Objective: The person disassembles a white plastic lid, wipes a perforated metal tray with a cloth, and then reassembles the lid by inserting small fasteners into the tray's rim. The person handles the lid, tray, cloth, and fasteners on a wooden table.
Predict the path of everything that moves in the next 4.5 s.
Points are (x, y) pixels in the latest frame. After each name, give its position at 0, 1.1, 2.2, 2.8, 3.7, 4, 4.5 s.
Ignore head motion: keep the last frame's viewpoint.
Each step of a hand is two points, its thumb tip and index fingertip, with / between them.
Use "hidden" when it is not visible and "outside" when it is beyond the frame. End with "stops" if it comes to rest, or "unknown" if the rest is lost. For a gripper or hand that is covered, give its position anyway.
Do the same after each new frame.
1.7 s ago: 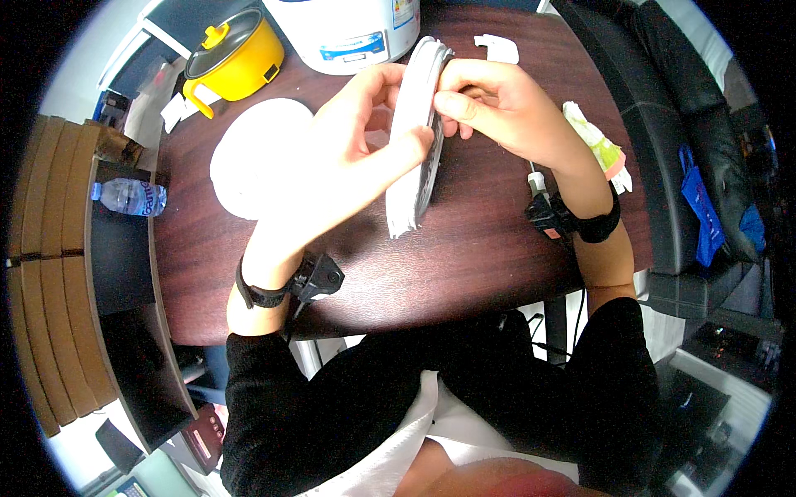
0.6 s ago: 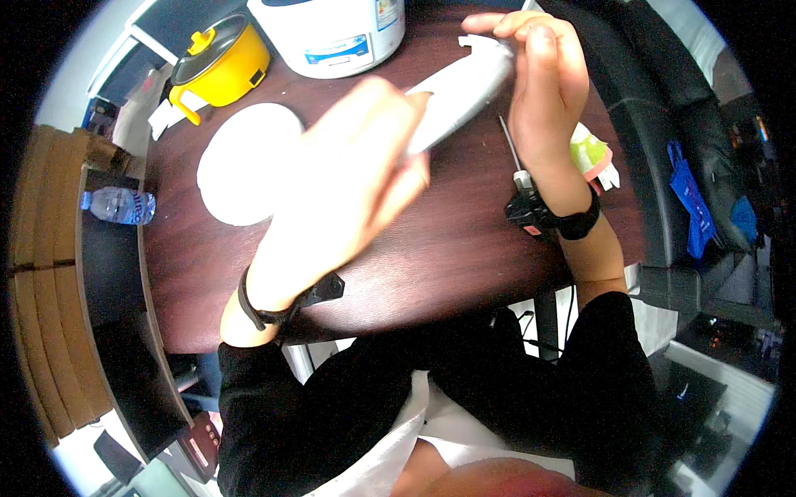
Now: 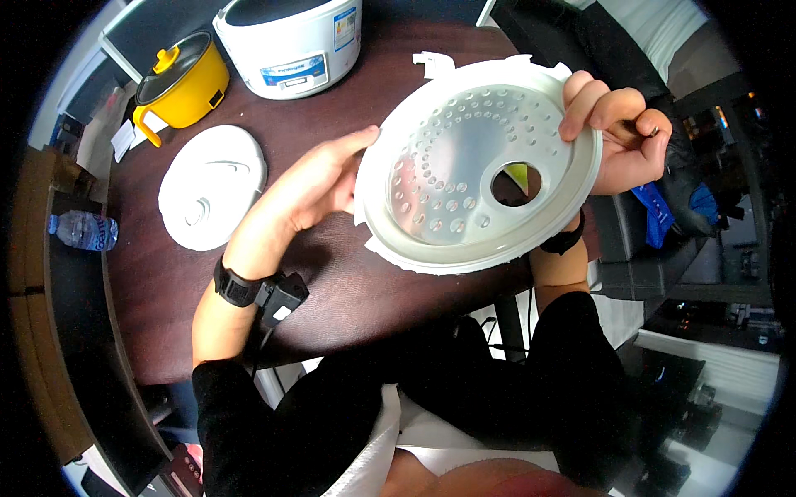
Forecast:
perforated metal tray with white rim: (476, 165) (375, 75) (453, 137) (417, 152) (343, 145) stops
left hand: (376, 128)/(387, 145) (253, 78)/(262, 67) (361, 125)/(376, 147) (422, 192)/(398, 107) (347, 125)/(329, 108) (351, 131)/(332, 116) (350, 132)/(332, 115)
right hand: (658, 131)/(654, 120) (537, 37)/(509, 28) (620, 91)/(594, 84) (488, 43)/(477, 62) (349, 119)/(357, 113) (352, 120)/(355, 111) (352, 116)/(373, 105)

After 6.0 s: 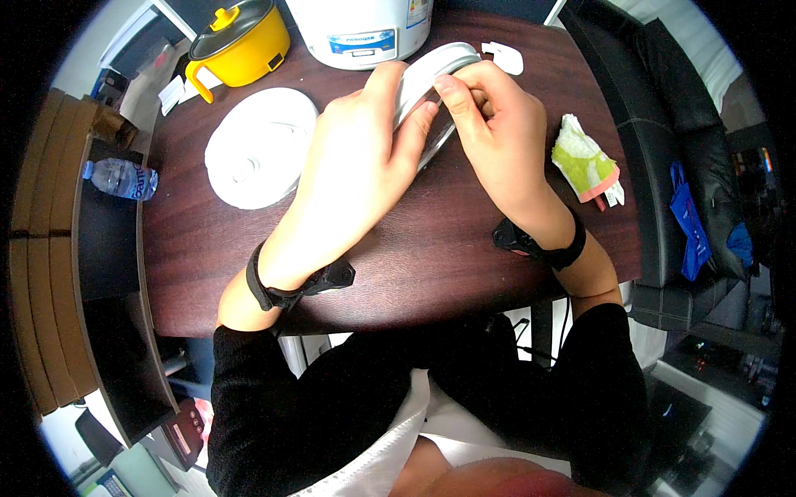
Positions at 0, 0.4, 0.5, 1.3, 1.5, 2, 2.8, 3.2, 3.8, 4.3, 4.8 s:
perforated metal tray with white rim: (420, 106) (417, 105) (418, 104) (434, 119) (432, 124) (427, 121) (427, 123) (428, 126) (427, 123) (430, 125) (458, 101)
left hand: (431, 107)/(406, 90) (429, 104)/(404, 84) (428, 100)/(406, 74) (433, 104)/(445, 49) (433, 102)/(444, 49) (431, 92)/(438, 70) (427, 92)/(427, 78) (430, 93)/(441, 66) (427, 97)/(412, 50) (430, 98)/(418, 52) (453, 89)/(442, 45)
right hand: (436, 83)/(450, 93) (433, 87)/(451, 89) (433, 84)/(449, 81) (436, 78)/(445, 81) (429, 84)/(440, 84) (441, 81)/(436, 102) (449, 84)/(427, 91) (450, 84)/(431, 96) (441, 88)/(448, 75) (447, 87)/(453, 76) (466, 77)/(481, 77)

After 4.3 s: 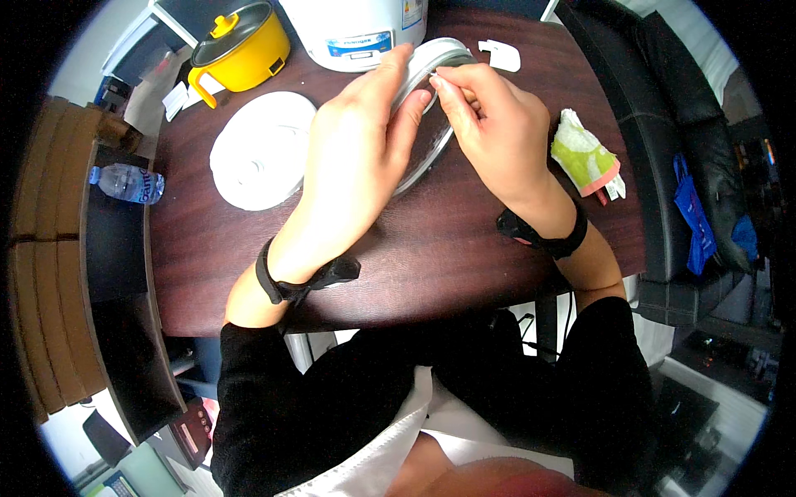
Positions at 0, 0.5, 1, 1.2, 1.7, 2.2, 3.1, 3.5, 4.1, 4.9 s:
perforated metal tray with white rim: (423, 122) (450, 97) (453, 79) (451, 89) (453, 87) (450, 86) (450, 52) (451, 48) (447, 51) (412, 107)
left hand: (421, 96)/(408, 52) (444, 87)/(431, 44) (450, 90)/(438, 45) (444, 85)/(432, 42) (445, 92)/(433, 48) (449, 100)/(440, 54) (439, 82)/(437, 34) (432, 85)/(435, 34) (439, 82)/(437, 34) (424, 88)/(418, 42)
right hand: (439, 84)/(444, 74) (457, 74)/(472, 74) (462, 62)/(468, 74) (462, 61)/(467, 74) (461, 70)/(463, 81) (460, 81)/(460, 88) (463, 59)/(455, 79) (450, 65)/(457, 65) (446, 68)/(458, 64) (447, 84)/(444, 46)

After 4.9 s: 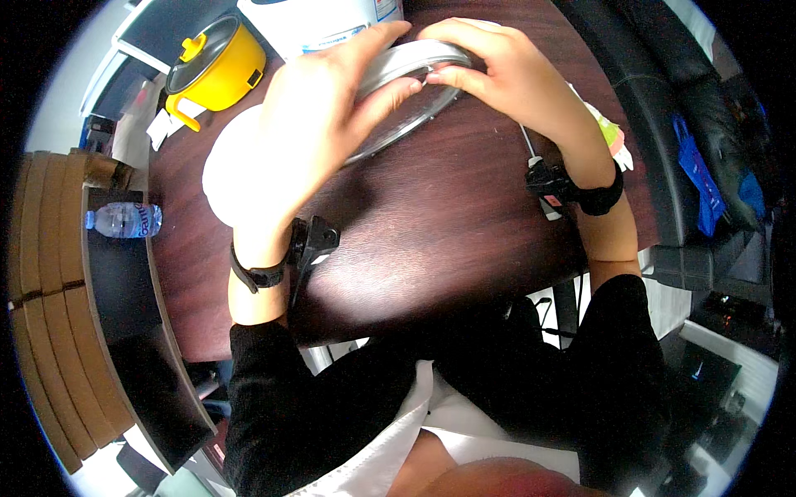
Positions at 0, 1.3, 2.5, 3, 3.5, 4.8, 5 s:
perforated metal tray with white rim: (400, 106) (366, 94) (379, 92) (377, 92) (381, 98) stops
small metal screw: hidden hidden (493, 88) hidden hidden (441, 32) (442, 31)
left hand: (409, 84)/(396, 34) (354, 60)/(322, 32) (366, 52)/(332, 24) (370, 46)/(356, 11) (385, 61)/(371, 22) stops
right hand: (434, 75)/(425, 33) (447, 66)/(446, 50) (492, 81)/(515, 91) (442, 44)/(451, 43) (438, 41)/(454, 42) (444, 39)/(450, 36) (446, 38)/(448, 31)

